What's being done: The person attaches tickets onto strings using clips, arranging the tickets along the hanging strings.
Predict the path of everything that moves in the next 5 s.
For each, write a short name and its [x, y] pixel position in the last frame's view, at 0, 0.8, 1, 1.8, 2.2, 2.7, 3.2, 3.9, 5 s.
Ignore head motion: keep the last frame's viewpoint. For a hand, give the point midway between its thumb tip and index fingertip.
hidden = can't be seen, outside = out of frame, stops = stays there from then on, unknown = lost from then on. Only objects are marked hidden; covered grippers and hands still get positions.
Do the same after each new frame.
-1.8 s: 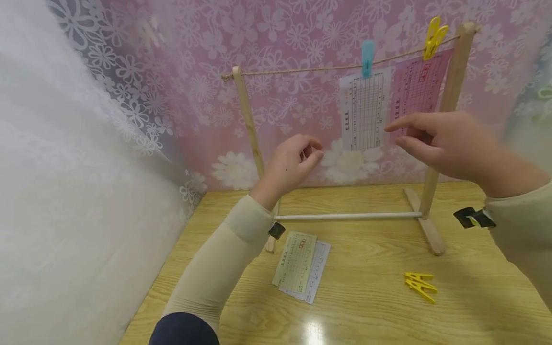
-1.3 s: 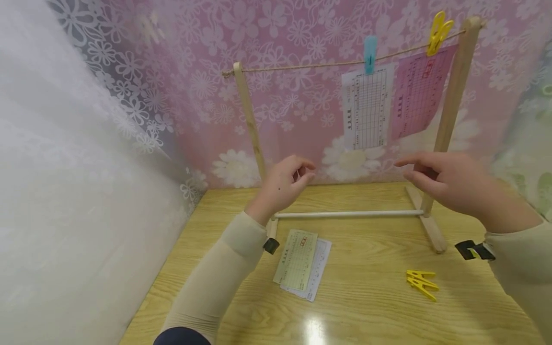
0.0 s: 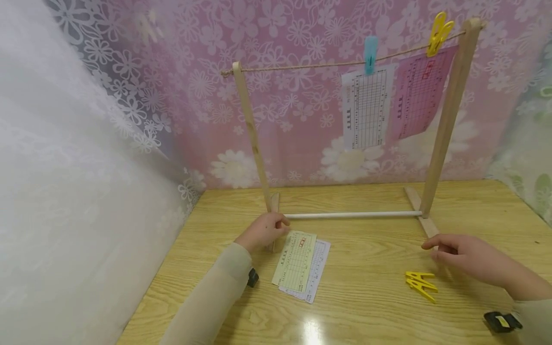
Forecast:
yellow paper ticket: [295, 261] [295, 261] [295, 260] [293, 262] [296, 257] [303, 257] [304, 255] [303, 246] [303, 234]
yellow clothespin: [419, 277] [419, 277] [419, 277] [419, 277] [419, 275] [421, 272] [421, 266] [424, 257] [402, 223]
left hand: [295, 227] [298, 233] [298, 235] [292, 236] [291, 233] [293, 233] [296, 228] [295, 221] [292, 212]
right hand: [429, 249] [431, 263] [430, 265] [428, 271] [424, 266] [425, 264] [430, 264] [435, 253] [413, 221]

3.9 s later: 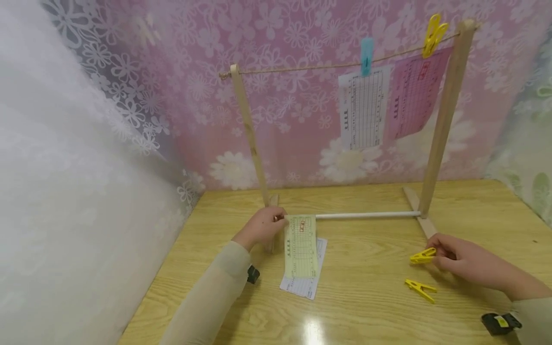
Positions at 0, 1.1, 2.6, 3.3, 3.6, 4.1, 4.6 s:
yellow paper ticket: [301, 246] [301, 235] [299, 198] [303, 176] [304, 161] [311, 134] [312, 121]
yellow clothespin: [423, 257] [400, 223] [374, 163] [358, 125] [350, 98] [326, 65] [322, 58]
left hand: [294, 222] [291, 213] [289, 185] [291, 161] [291, 142] [296, 110] [299, 99]
right hand: [433, 253] [411, 221] [385, 162] [369, 119] [360, 89] [332, 50] [325, 46]

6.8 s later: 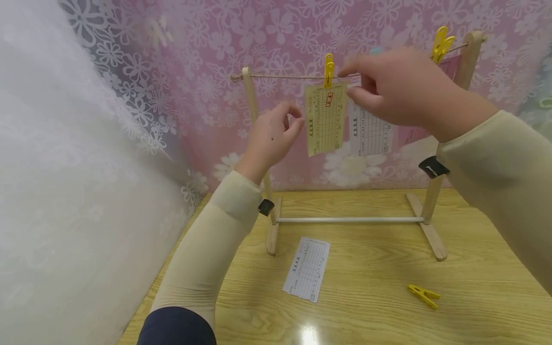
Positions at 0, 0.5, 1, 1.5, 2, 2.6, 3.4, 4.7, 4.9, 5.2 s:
left hand: [308, 118] [311, 134] [311, 154] [314, 174] [310, 199] [310, 224] [310, 239] [307, 244] [308, 241] [308, 237]
right hand: [350, 85] [376, 108] [399, 139] [408, 172] [418, 204] [426, 243] [434, 287] stops

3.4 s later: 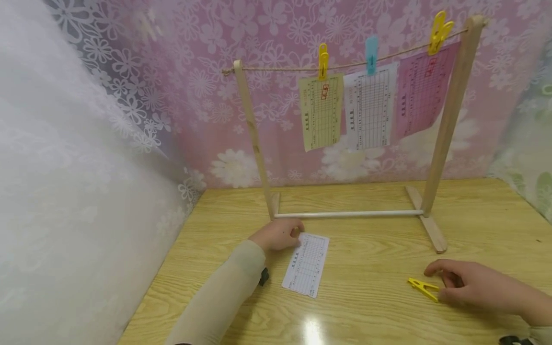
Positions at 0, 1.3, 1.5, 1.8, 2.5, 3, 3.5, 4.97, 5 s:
white paper ticket: [306, 265] [304, 264] [306, 264] [309, 261] [304, 244] [302, 230] [298, 213] [292, 174] [292, 172]
yellow clothespin: [423, 287] [420, 280] [421, 280] [422, 279] [424, 275] [414, 254] [404, 229] [325, 124] [324, 121]
left hand: [308, 235] [305, 241] [306, 237] [307, 233] [295, 218] [292, 210] [286, 197] [280, 153] [280, 151]
right hand: [433, 281] [430, 283] [428, 278] [432, 279] [433, 271] [424, 252] [404, 225] [333, 122] [332, 119]

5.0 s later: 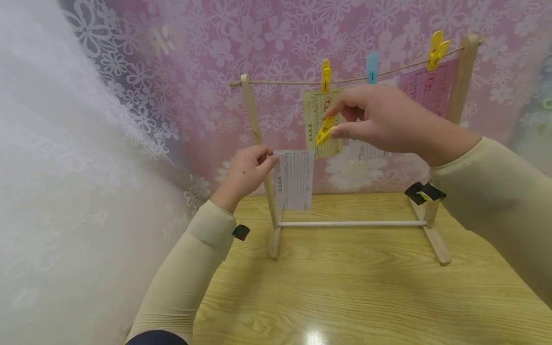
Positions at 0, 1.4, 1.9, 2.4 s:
white paper ticket: [295, 180] [282, 130] stops
yellow clothespin: [325, 131] [293, 72] [285, 80] [283, 85]
left hand: [283, 160] [269, 107] stops
right hand: [334, 129] [299, 59] [289, 67] [285, 75]

